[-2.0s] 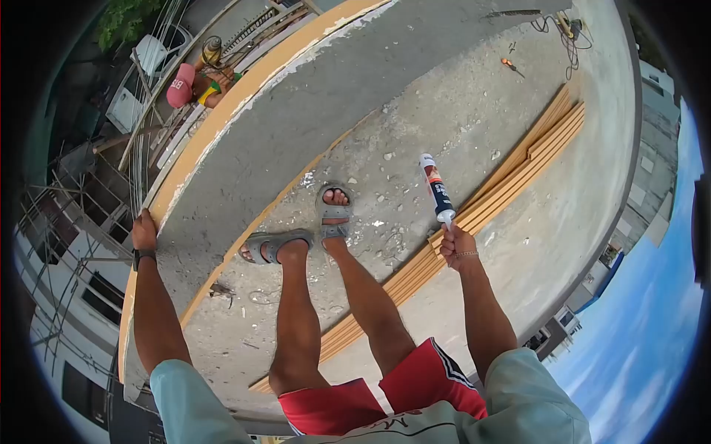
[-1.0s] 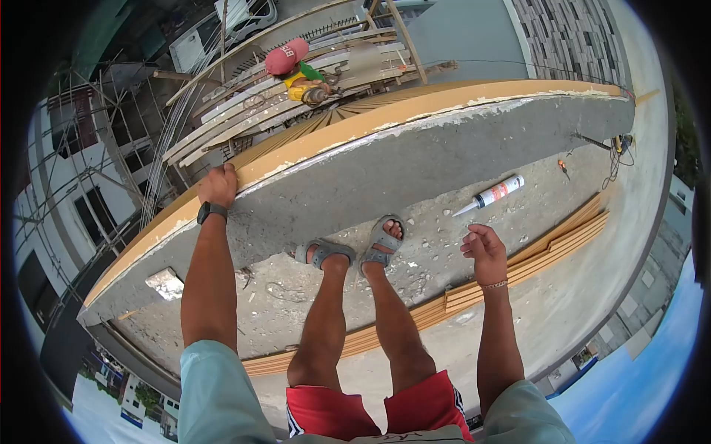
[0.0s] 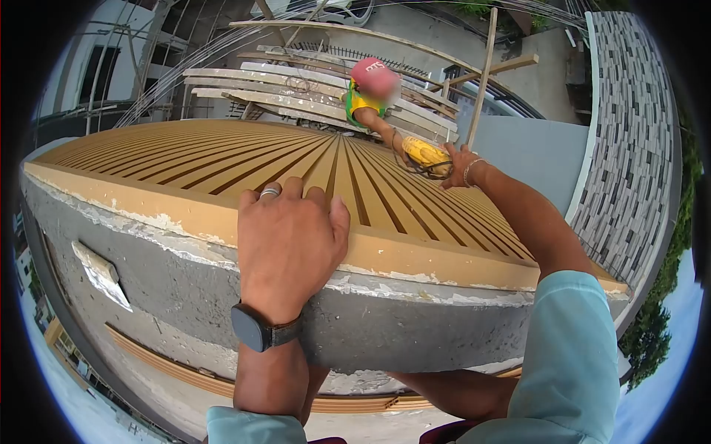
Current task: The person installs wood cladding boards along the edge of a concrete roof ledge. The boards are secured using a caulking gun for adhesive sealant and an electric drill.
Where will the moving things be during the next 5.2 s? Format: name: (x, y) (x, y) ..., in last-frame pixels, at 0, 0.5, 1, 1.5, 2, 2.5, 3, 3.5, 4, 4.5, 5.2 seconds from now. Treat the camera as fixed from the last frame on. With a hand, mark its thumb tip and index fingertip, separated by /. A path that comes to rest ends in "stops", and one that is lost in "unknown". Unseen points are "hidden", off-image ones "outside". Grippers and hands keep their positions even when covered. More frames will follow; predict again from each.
yellow corded electric drill: (424, 154) (421, 147) (681, 213) hidden outside (508, 402) (484, 360) (473, 357) (483, 375) stops
long tan trim strip with white adhesive: (361, 251) (361, 251) (361, 251) (361, 251) (361, 251) (361, 251) (361, 251) (361, 251) (361, 251) (342, 212) (244, 189)
left hand: (331, 201)/(310, 212) (332, 200)/(312, 210) (334, 199)/(313, 203) (330, 196)/(305, 199) (317, 179)/(294, 177) (301, 168)/(272, 161) (298, 164)/(269, 168) (283, 159)/(260, 159) (332, 190)/(301, 188) (346, 195)/(313, 203) (151, 225)/(152, 180)
right hand: (442, 188)/(447, 144) (440, 167)/(440, 146) (674, 303)/(692, 241) unknown

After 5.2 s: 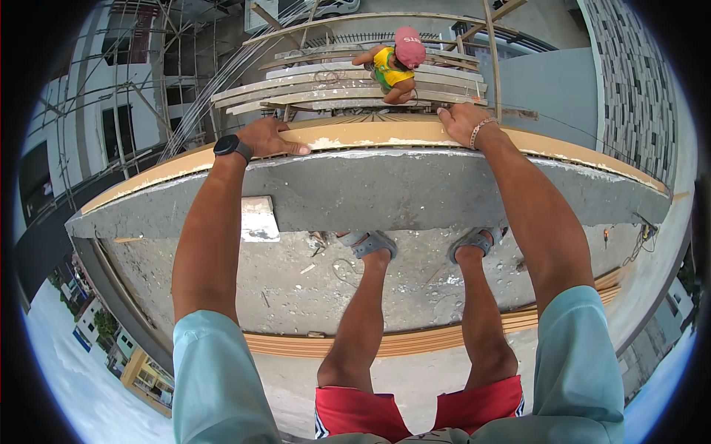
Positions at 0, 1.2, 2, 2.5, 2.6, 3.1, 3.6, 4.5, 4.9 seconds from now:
long tan trim strip with white adhesive: (355, 133) (355, 132) (349, 161) (344, 157) (344, 157) (343, 158) (349, 169) (345, 156) (351, 166)
left hand: (307, 153)/(286, 138) (275, 159)/(259, 139) (234, 208)/(214, 170) (231, 211)/(199, 170) (228, 211)/(198, 172) (218, 213)/(191, 170) (221, 230)/(189, 179) (200, 210)/(182, 175) (213, 222)/(195, 183)
right hand: (441, 113)/(454, 124) (449, 109)/(457, 117) (484, 131)/(490, 146) (496, 128)/(498, 145) (498, 128)/(500, 146) (508, 125)/(507, 148) (513, 142)/(512, 157) (512, 123)/(508, 144) (508, 135)/(506, 154)

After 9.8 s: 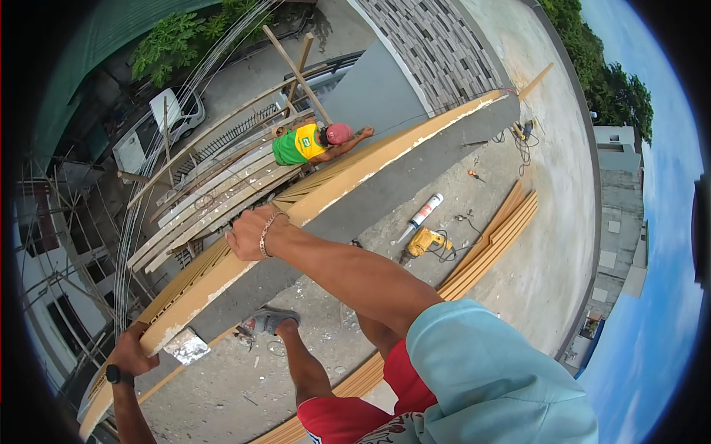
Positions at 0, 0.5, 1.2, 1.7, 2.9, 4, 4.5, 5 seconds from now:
long tan trim strip with white adhesive: (199, 293) (211, 292) (200, 286) (198, 284) (190, 282) stops
left hand: (153, 356)/(145, 332) (181, 344)/(177, 316) (167, 336)/(163, 307) (162, 338)/(158, 309) (155, 334)/(152, 306) stops

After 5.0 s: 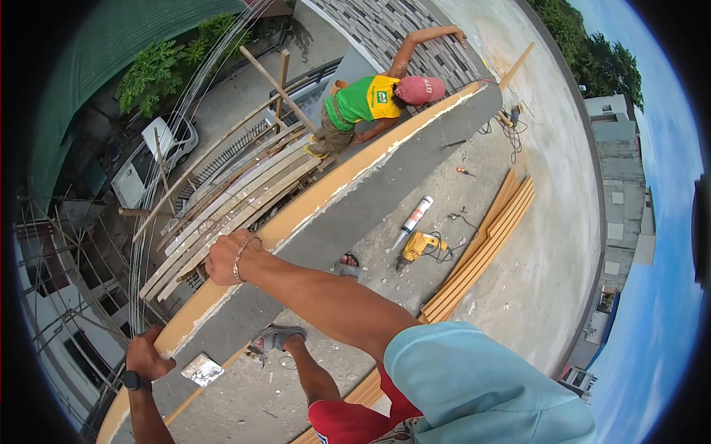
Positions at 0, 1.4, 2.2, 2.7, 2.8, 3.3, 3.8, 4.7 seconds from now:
long tan trim strip with white adhesive: (192, 313) (192, 313) (193, 315) (190, 314) (189, 317) (170, 354) outside (495, 421)
left hand: (168, 361)/(162, 337) (168, 363)/(162, 337) (169, 365)/(162, 342) (164, 361)/(156, 336) (164, 366)/(157, 341) (151, 396)/(140, 369) outside outside
right hand: (212, 262)/(231, 264) (211, 262)/(230, 264) (212, 263)/(231, 265) (213, 264)/(228, 266) (210, 264)/(230, 268) (185, 302)/(212, 305) (385, 436)/(402, 424) (519, 397)/(510, 391)

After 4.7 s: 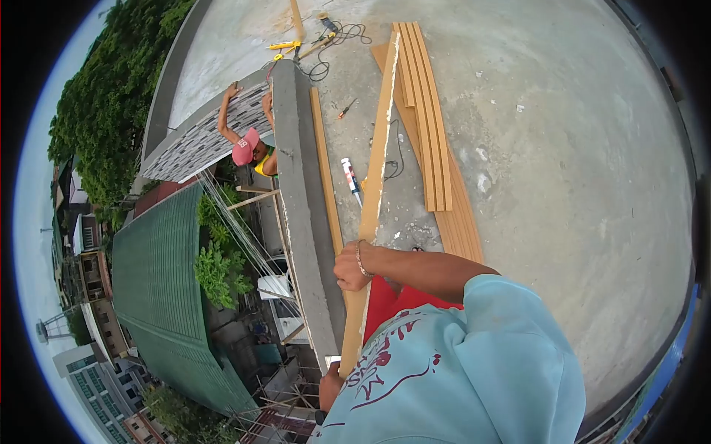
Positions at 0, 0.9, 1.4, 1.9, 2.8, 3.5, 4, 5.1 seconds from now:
long tan trim strip with white adhesive: (357, 305) (377, 192) (448, 128) (478, 86) (482, 63) (471, 91) (471, 86) (504, 21)
left hand: (356, 370)/(342, 363) (390, 209)/(380, 207) (470, 138)/(446, 135) (496, 87)/(478, 90) (495, 65)/(485, 66) (480, 94)/(471, 94) (482, 86)/(472, 88) (522, 30)/(516, 38)
right hand: (342, 281)/(355, 275) (537, 159)/(535, 163) (560, 54)/(559, 56) (523, 20)/(524, 24) (497, 22)/(496, 23) (504, 54)/(502, 55) (507, 61)/(508, 63) outside

